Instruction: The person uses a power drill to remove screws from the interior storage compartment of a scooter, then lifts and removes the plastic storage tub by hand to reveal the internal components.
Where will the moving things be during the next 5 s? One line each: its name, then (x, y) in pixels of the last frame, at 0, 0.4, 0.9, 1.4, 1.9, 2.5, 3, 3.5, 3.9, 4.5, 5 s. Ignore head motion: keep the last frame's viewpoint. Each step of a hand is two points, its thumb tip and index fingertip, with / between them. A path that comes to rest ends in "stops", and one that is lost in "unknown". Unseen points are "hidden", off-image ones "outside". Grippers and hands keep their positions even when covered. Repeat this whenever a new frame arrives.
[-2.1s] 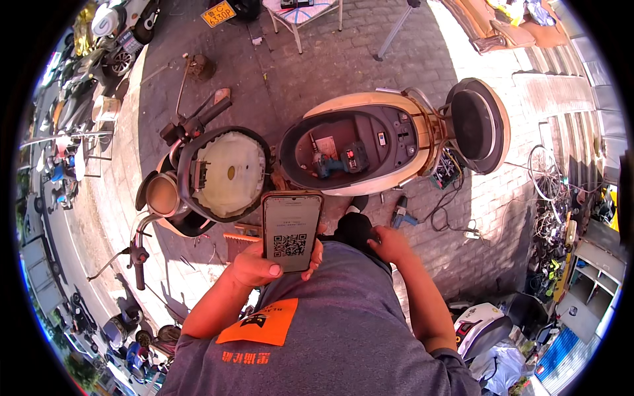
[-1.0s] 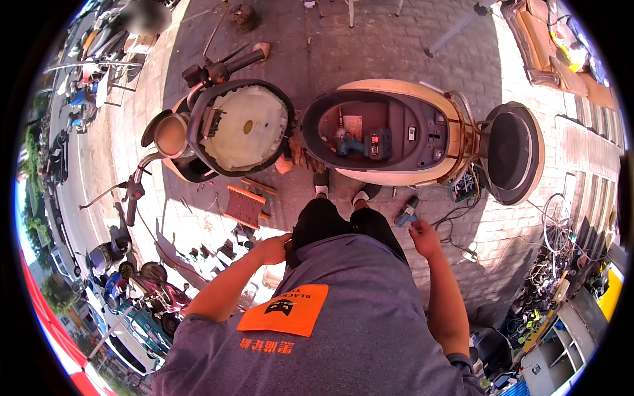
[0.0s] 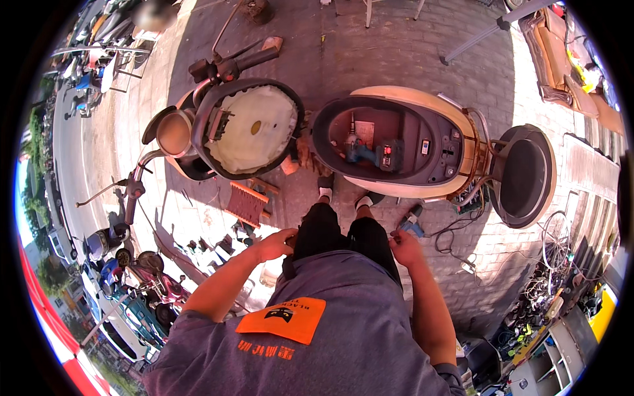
teal cordless drill: (371, 153) (371, 153) (378, 158) (361, 153) (360, 137) (365, 132) (362, 134) (349, 135) (350, 134) (342, 132) (343, 142)
left hand: (292, 251)/(301, 236) (321, 177)/(322, 171) (331, 156)/(333, 150) (344, 135)/(342, 137) (345, 132)/(342, 137) (340, 124)/(344, 132) (336, 124)/(341, 123) (337, 124)/(342, 121) (338, 124)/(344, 121) (335, 127)/(341, 120) (335, 132)/(342, 126)
right hand: (390, 240)/(394, 235) (358, 177)/(358, 166) (365, 157)/(369, 143) (352, 159)/(354, 146) (360, 146)/(363, 137) (360, 144)/(361, 131) (360, 145)/(360, 134) (351, 141)/(356, 135) (350, 140)/(355, 135) (348, 137)/(354, 134) (348, 147)/(355, 139)

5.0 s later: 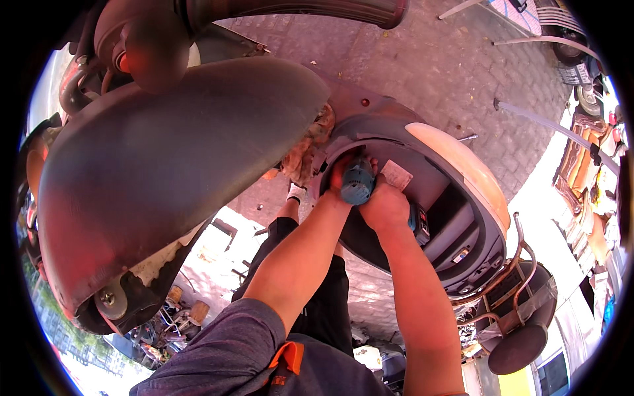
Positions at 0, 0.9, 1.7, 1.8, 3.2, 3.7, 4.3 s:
teal cordless drill: (359, 183) (360, 184) (352, 176) (351, 181) (387, 330) (355, 280) (367, 286)
left hand: (349, 150)/(362, 148) (349, 152)/(361, 151) (339, 152)/(357, 147) (339, 166)/(363, 157) (379, 306)/(376, 305) (440, 239)/(441, 232) (442, 240)/(443, 237)
right hand: (365, 197)/(378, 185) (364, 195)/(374, 185) (370, 192)/(379, 180) (366, 201)/(378, 185) (384, 330)/(387, 328) (351, 282)/(358, 278) (366, 288)/(370, 282)

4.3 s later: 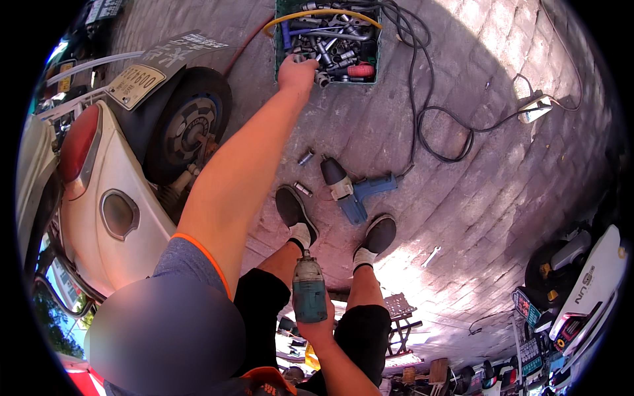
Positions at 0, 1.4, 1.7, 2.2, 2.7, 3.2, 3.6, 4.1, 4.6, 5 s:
teal cordless drill: (309, 291) (137, 322) (139, 289) (146, 285) (135, 282) (147, 299) (158, 315) (163, 304) (177, 337) (225, 391)
metal socket extension bar: (309, 65) (132, 307) (138, 273) (144, 267) (137, 270) (143, 270) (151, 290) (153, 286) (145, 308) (150, 336)
left hand: (317, 59)/(309, 60) (125, 301)/(127, 301) (138, 274)/(134, 268) (144, 268)/(143, 266) (139, 270)/(135, 271) (144, 272)/(142, 273) (148, 293)/(150, 291) (152, 287)/(152, 285) (144, 310)/(146, 310) (159, 356)/(160, 353)
right hand: (294, 300)/(302, 283) (132, 349)/(135, 347) (129, 312)/(128, 298) (132, 302)/(132, 289) (122, 295)/(122, 284) (130, 311)/(125, 299) (138, 333)/(136, 320) (145, 322)/(143, 311) (150, 350)/(147, 337) (181, 395)/(171, 380)

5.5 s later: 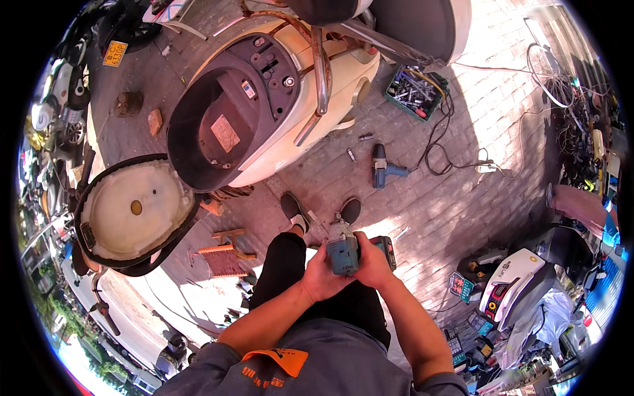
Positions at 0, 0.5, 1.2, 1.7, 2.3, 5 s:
teal cordless drill: (346, 253) (378, 181) (396, 131) (392, 146) stops
dark plastic storage tub: (230, 114) (230, 114) (230, 95) (223, 106) (172, 133) hidden
left hand: (328, 241)/(354, 241) (274, 191)/(267, 169) (258, 148)/(246, 147) (256, 145)/(244, 148) (156, 190)/(153, 182) unknown
right hand: (343, 265)/(351, 238) (374, 196)/(383, 183) (401, 135)/(404, 128) (332, 130)/(321, 134) (271, 75)/(258, 70) (331, 37)/(319, 32)

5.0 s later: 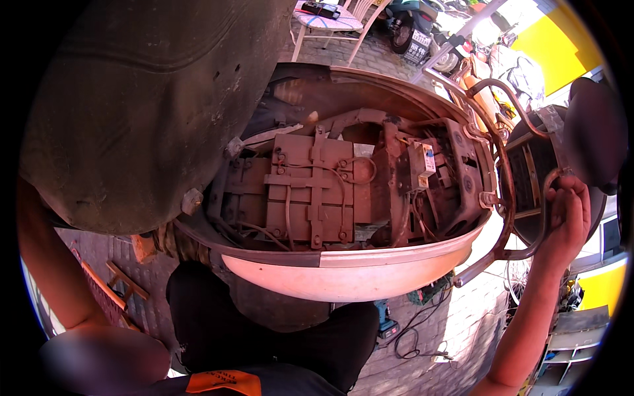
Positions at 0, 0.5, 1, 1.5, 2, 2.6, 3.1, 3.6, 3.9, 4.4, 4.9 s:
dark plastic storage tub: hidden hidden hidden (151, 49) (138, 76) (138, 73) (134, 71) (132, 72) (131, 68) (127, 61) (139, 38)

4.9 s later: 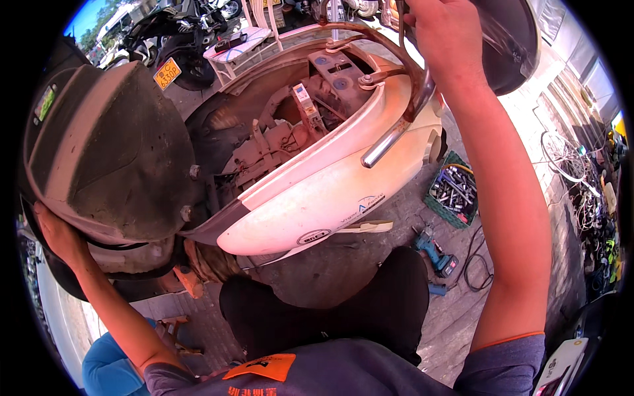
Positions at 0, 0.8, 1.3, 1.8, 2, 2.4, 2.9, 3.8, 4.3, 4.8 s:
dark plastic storage tub: (114, 153) hidden hidden (110, 150) (115, 137) (110, 160) (101, 165) (99, 166) (99, 166) (92, 167)
right hand: outside (334, 37)/(332, 28) unknown

